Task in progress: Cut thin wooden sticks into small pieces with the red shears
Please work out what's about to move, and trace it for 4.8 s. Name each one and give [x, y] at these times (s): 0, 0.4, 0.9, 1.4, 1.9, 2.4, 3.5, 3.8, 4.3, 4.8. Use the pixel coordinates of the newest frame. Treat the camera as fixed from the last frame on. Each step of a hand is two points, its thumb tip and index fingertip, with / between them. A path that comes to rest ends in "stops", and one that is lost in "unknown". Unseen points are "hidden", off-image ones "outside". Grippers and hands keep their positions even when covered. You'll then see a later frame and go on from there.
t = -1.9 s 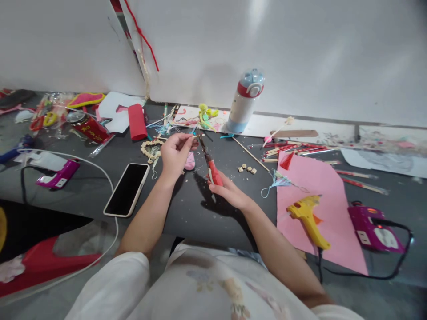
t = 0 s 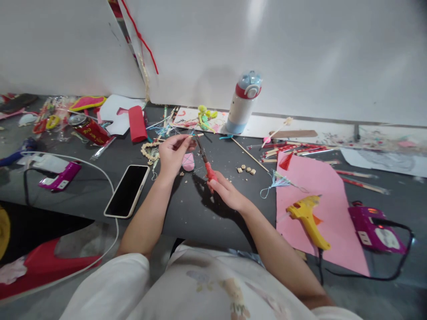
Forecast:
red-handled shears: [207, 165] [208, 165] [207, 166] [207, 165] [206, 164] [207, 165] [216, 156] [216, 155] [215, 156] [208, 163]
thin wooden stick: [191, 137] [192, 137] [192, 137] [191, 137] [191, 137] [192, 137] [209, 136] [209, 136] [207, 135] [193, 138]
left hand: [192, 137]/[191, 136] [193, 138]/[191, 137] [194, 138]/[192, 137] [194, 137]/[192, 139] [192, 137]/[191, 137] [192, 137]/[191, 137] [227, 166]/[225, 161] [226, 166]/[223, 162] [222, 159]/[220, 158] [191, 140]/[191, 138]
right hand: [208, 180]/[210, 184] [209, 179]/[209, 184] [209, 179]/[210, 184] [208, 179]/[208, 181] [209, 179]/[208, 182] [207, 180]/[209, 183] [215, 171]/[211, 174] [215, 172]/[210, 172] [216, 170]/[213, 178] [213, 178]/[208, 183]

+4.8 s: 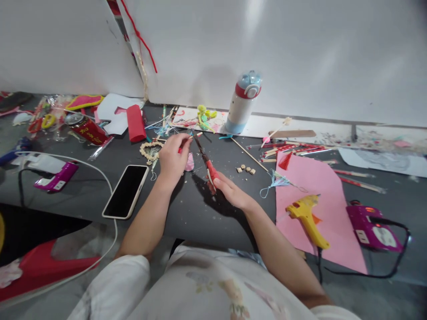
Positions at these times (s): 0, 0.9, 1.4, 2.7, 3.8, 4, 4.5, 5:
red-handled shears: [208, 164] [209, 164] [214, 157] [206, 167] [216, 156] [216, 156] [216, 156] [212, 161]
thin wooden stick: [193, 138] [193, 138] [206, 137] [194, 140] [208, 137] [209, 137] [209, 136] [199, 135]
left hand: [191, 140]/[191, 138] [194, 140]/[193, 138] [225, 167]/[220, 158] [191, 142]/[192, 147] [225, 166]/[222, 161] [227, 166]/[223, 163] [226, 165]/[220, 164] [203, 145]/[198, 138]
right hand: [213, 178]/[208, 183] [209, 180]/[210, 182] [213, 174]/[212, 178] [207, 183]/[210, 184] [215, 172]/[212, 176] [215, 171]/[211, 175] [215, 171]/[209, 170] [210, 175]/[212, 181]

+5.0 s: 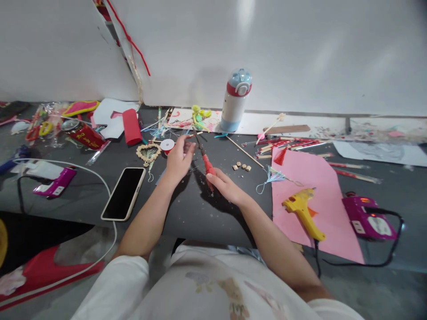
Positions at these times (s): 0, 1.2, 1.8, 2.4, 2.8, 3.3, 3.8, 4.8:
left hand: [197, 144]/[192, 138] [188, 140]/[187, 149] [215, 160]/[214, 158] [215, 159]/[212, 160] [202, 146]/[199, 145] [188, 142]/[189, 144] [188, 142]/[187, 151] [218, 162]/[214, 163]
right hand: [205, 174]/[208, 179] [203, 179]/[208, 183] [206, 173]/[205, 172] [207, 172]/[202, 162] [207, 171]/[207, 179] [202, 177]/[206, 183] [202, 179]/[206, 184] [207, 171]/[201, 169]

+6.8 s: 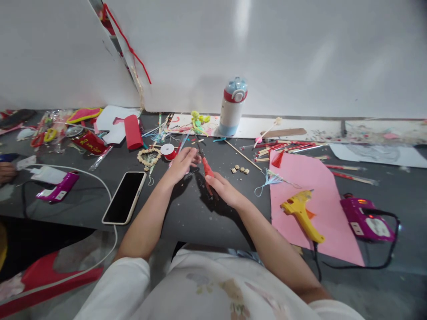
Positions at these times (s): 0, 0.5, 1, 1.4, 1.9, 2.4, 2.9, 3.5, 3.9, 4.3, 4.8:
red-handled shears: [205, 164] [207, 160] [207, 160] [201, 167] [200, 168] [202, 166] [208, 159] [208, 159] [203, 165] [201, 168] [199, 170]
left hand: [198, 148]/[198, 154] [214, 161]/[213, 165] [215, 161]/[212, 167] [189, 146]/[189, 147] [188, 147]/[190, 154] [191, 144]/[192, 152] [216, 164]/[215, 167] [215, 162]/[213, 168] [193, 148]/[192, 145] [188, 148]/[190, 151] [187, 146]/[185, 158]
right hand: [204, 174]/[206, 184] [206, 172]/[204, 180] [208, 172]/[201, 178] [202, 178]/[206, 187] [200, 182]/[205, 186] [202, 178]/[207, 185] [207, 172]/[202, 175] [207, 171]/[202, 174] [202, 177]/[207, 186] [200, 180]/[206, 187] [199, 185]/[204, 189]

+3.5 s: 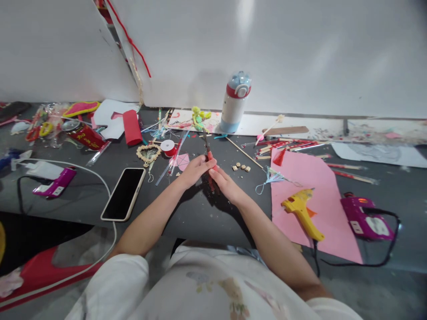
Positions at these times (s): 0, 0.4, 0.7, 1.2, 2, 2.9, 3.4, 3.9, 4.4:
red-handled shears: [209, 156] [204, 162] [202, 165] [200, 167] [211, 155] [211, 156] [204, 163] [202, 165] [202, 166]
thin wooden stick: [205, 136] [196, 139] [193, 141] [191, 143] [205, 136] [205, 137] [196, 139] [194, 141] [193, 142]
left hand: [217, 159]/[214, 165] [194, 144]/[193, 141] [189, 144]/[190, 147] [188, 143]/[186, 155] [218, 162]/[216, 165] [214, 158]/[214, 165] [191, 144]/[192, 144] [192, 143]/[191, 151] [193, 142]/[187, 153]
right hand: [209, 168]/[203, 171] [203, 174]/[208, 183] [201, 177]/[207, 184] [200, 182]/[205, 186] [210, 168]/[204, 175] [209, 168]/[207, 179] [203, 176]/[208, 182] [202, 179]/[207, 184] [201, 180]/[206, 185]

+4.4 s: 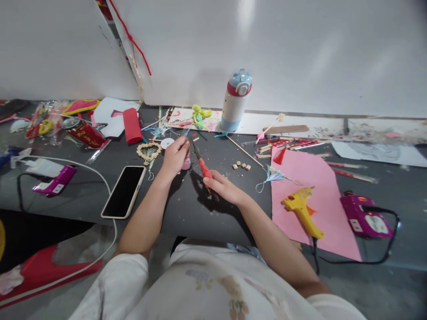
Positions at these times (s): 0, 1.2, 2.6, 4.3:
red-handled shears: [202, 164] [209, 155] [202, 164] [209, 155]
thin wooden stick: [193, 140] [204, 135] [193, 141] [203, 134]
left hand: [193, 140]/[187, 151] [218, 160]/[213, 163] [189, 141]/[188, 152] [218, 160]/[212, 162]
right hand: [201, 178]/[206, 183] [209, 168]/[204, 172] [202, 177]/[207, 184] [211, 168]/[209, 181]

